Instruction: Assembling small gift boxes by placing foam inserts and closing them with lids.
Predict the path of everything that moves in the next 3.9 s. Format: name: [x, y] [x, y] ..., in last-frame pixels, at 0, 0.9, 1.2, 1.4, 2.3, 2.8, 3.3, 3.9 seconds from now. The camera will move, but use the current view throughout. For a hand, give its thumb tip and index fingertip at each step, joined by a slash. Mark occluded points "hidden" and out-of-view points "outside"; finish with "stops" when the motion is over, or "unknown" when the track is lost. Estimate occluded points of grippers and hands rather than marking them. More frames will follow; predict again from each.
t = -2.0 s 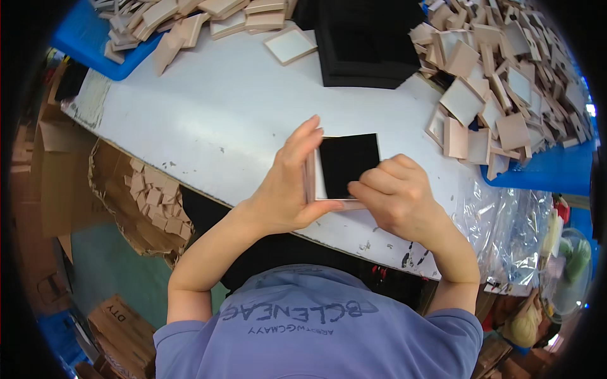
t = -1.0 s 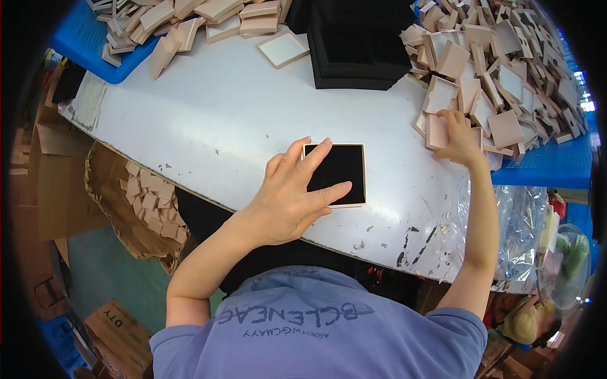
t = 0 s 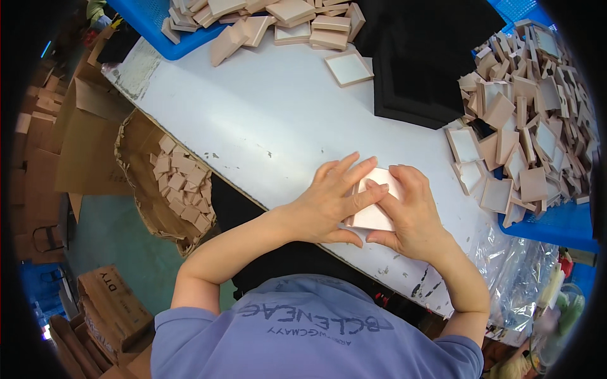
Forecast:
stack of pink gift boxes: [365, 207] [210, 186] [141, 158] hidden hidden hidden hidden hidden
pink box lid: [374, 200] [195, 163] [126, 165] hidden hidden hidden hidden hidden
pink box base: hidden hidden hidden hidden [311, 116] [343, 185] [362, 179] [352, 179]
black foam insert: hidden hidden hidden hidden [470, 96] [364, 176] [364, 177] [355, 177]
pink box lid: [464, 145] [464, 145] [464, 145] [464, 145] [464, 145] [464, 145] [460, 143] [412, 175]
left hand: [355, 230]/[384, 189] [244, 207]/[202, 177] [148, 147]/[126, 163] [211, 88]/[187, 67] [304, 137]/[294, 101] [351, 208]/[358, 146] [352, 204]/[374, 177] [338, 200]/[352, 162]
right hand: [366, 240]/[371, 188] [374, 217]/[393, 167] [369, 209]/[379, 172] [368, 212]/[375, 181] [478, 106]/[476, 104] [359, 205]/[360, 201] [455, 162]/[464, 159] [404, 197]/[418, 156]

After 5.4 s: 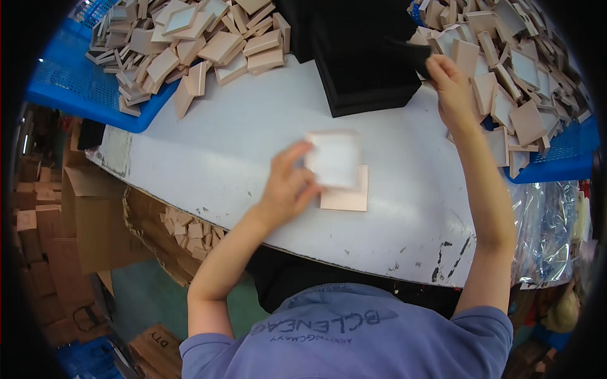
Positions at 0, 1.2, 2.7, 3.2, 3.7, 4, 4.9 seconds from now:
pink box base: [333, 160] [346, 190] [342, 210] [341, 202] hidden hidden hidden
black foam insert: [410, 57] [347, 187] [324, 200] hidden hidden hidden hidden
pink box lid: hidden [422, 150] [354, 183] [344, 193] stops
left hand: [316, 180]/[306, 177] [343, 219]/[343, 188] [335, 217]/[334, 164] [338, 229]/[343, 175] [317, 185]/[309, 133] [204, 76]/[181, 65] [248, 113]/[234, 93]
right hand: [427, 60]/[421, 61] [448, 134]/[442, 142] [365, 214]/[345, 185] [357, 225]/[338, 201] [354, 49]/[345, 11] [349, 50]/[342, 7] [358, 56]/[344, 18]

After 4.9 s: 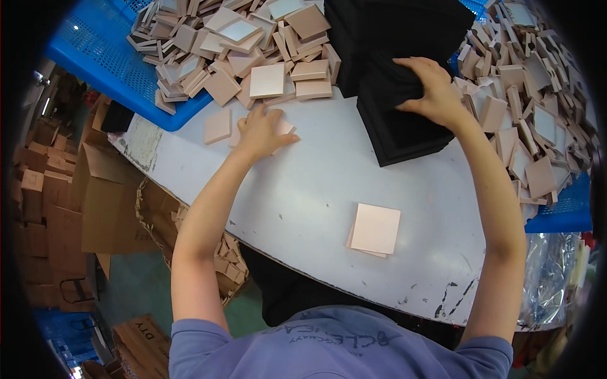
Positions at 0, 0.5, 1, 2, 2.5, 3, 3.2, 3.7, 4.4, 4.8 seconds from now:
pink box base: [278, 131] [342, 183] [382, 232] [380, 232] [384, 233] [380, 254] [372, 242] hidden hidden hidden
bunch of black foam inserts: [396, 82] [389, 69] [402, 76] [427, 129] [427, 129] [427, 129] [427, 129] hidden hidden hidden
black foam insert: hidden hidden hidden [382, 228] [385, 231] [380, 251] hidden hidden hidden hidden
pink box lid: [507, 201] [507, 201] [507, 201] [507, 201] [504, 202] [383, 221] [374, 233] [380, 231] hidden hidden
pink box base: hidden hidden [314, 161] [314, 161] [314, 161] [314, 161] [314, 161] [314, 161] [386, 237] [384, 239]
black foam insert: hidden hidden hidden hidden hidden hidden hidden hidden [400, 213] [385, 230]
left hand: [291, 135]/[279, 112] [337, 215]/[325, 180] [366, 259]/[369, 238] [374, 255]/[365, 207] [381, 258]/[380, 226] [374, 258]/[362, 204] [374, 261]/[373, 205] [355, 217]/[337, 172] [377, 253]/[367, 245] [378, 259]/[382, 217]
right hand: [405, 102]/[399, 63] [394, 92]/[400, 59] [409, 107]/[414, 65] [392, 256]/[387, 248] [511, 207]/[510, 198] [389, 201]/[387, 194] [379, 235]/[382, 204] [418, 183]/[424, 155] [424, 229]/[421, 222] [398, 239]/[397, 234]

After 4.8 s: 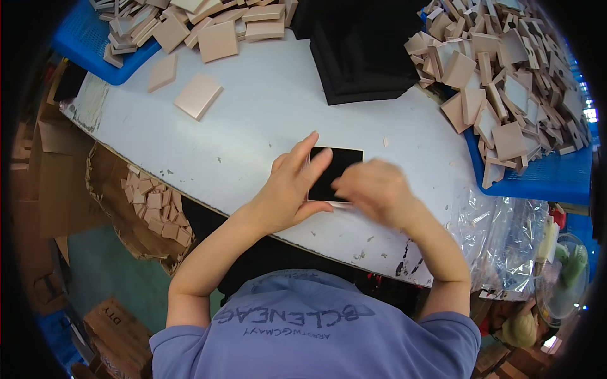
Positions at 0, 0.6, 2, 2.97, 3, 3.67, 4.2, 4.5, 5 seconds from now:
pink box lid: hidden [461, 80] [329, 175] [349, 198] [349, 198] hidden hidden hidden hidden
pink box base: [198, 96] [198, 96] [198, 96] [337, 161] [339, 173] [341, 176] [333, 182] stops
black foam insert: hidden hidden hidden [434, 45] [440, 73] [344, 173] [332, 182] hidden hidden
pink box lid: hidden hidden [419, 110] [419, 110] [419, 110] [419, 103] [366, 150] [341, 177] [335, 175]
left hand: [329, 207]/[330, 156] [329, 204]/[346, 184] [327, 208]/[336, 153] [324, 185]/[309, 137] [330, 198]/[320, 150] [342, 216]/[348, 166] [332, 209]/[327, 143] [332, 215]/[344, 155] [332, 213]/[345, 161]
right hand: [350, 184]/[349, 177] [446, 87]/[459, 57] [334, 214]/[326, 162] [435, 74]/[435, 66] [434, 90]/[435, 83] [400, 122]/[403, 118] [395, 131]/[390, 127] [350, 173]/[352, 137] [341, 194]/[347, 141]

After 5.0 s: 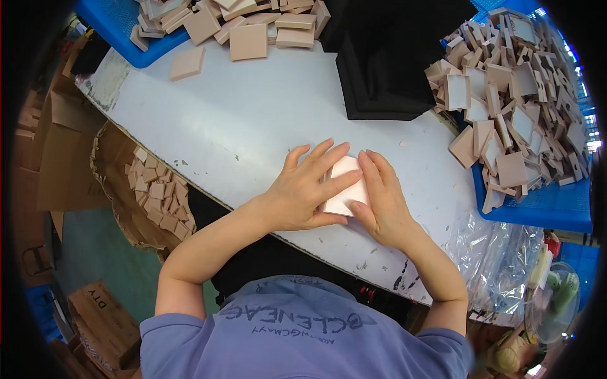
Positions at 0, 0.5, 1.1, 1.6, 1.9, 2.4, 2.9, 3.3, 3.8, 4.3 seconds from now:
pink box base: [249, 42] [237, 35] [347, 137] [360, 186] [361, 187] [345, 184] [360, 183] [358, 184] [347, 187] [355, 205]
black foam insert: hidden hidden [405, 75] [378, 156] [378, 156] [360, 183] [347, 184] [352, 186] [348, 196] [345, 208]
pink box lid: hidden hidden hidden [463, 144] [463, 144] [463, 144] [465, 141] [465, 141] [352, 179] [363, 175]
stack of pink gift boxes: hidden [342, 192] [342, 192] [323, 189] [319, 192] [317, 194] [326, 193] [333, 193] [343, 192] [347, 186]
left hand: [339, 221]/[357, 173] [260, 64]/[279, 36] [325, 175]/[325, 137] [334, 219]/[348, 155] [334, 223]/[350, 168] [340, 224]/[340, 161] [337, 217]/[356, 192] [338, 219]/[355, 206] [343, 214]/[346, 147] [340, 217]/[343, 146]
right hand: [349, 204]/[360, 155] [398, 95]/[402, 81] [424, 91]/[425, 86] [392, 176]/[395, 171] [403, 179]/[400, 161] [384, 213]/[379, 201] [451, 153]/[467, 134] [475, 150]/[481, 136] [356, 198]/[369, 156] [358, 219]/[353, 174]

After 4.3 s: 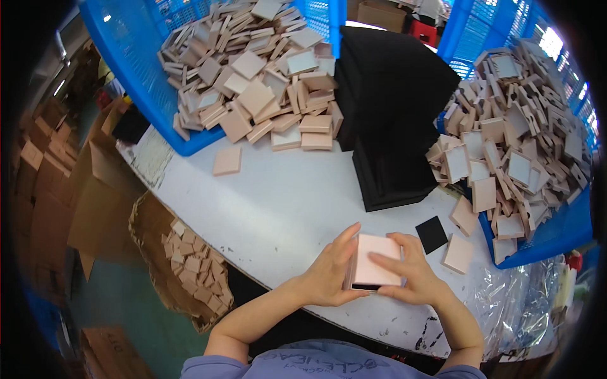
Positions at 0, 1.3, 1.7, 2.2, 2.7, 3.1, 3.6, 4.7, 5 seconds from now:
pink box lid: [377, 261] [317, 267] [161, 264] hidden hidden hidden hidden hidden hidden
stack of pink gift boxes: [368, 268] [322, 269] [177, 265] hidden hidden hidden hidden hidden hidden
pink box base: [227, 160] [227, 160] [227, 160] [227, 160] [245, 162] [328, 259] [345, 265] [351, 264] [354, 263]
black foam insert: [432, 234] [432, 234] [431, 233] [424, 230] [422, 228] [424, 232] [434, 239] [356, 262] [359, 262]
left hand: [364, 293]/[361, 239] [313, 295]/[303, 261] [187, 273]/[167, 274] [229, 185]/[212, 164] [250, 177]/[237, 144] [327, 277]/[320, 239] [335, 286]/[334, 266] [344, 285]/[354, 252] [343, 285]/[368, 252]
right hand: [379, 294]/[372, 258] [345, 300]/[362, 254] [416, 242]/[435, 218] [415, 246]/[427, 222] [415, 244]/[427, 222] [417, 238]/[433, 214] [423, 238]/[436, 224] [431, 253]/[445, 236] [432, 259]/[449, 237]

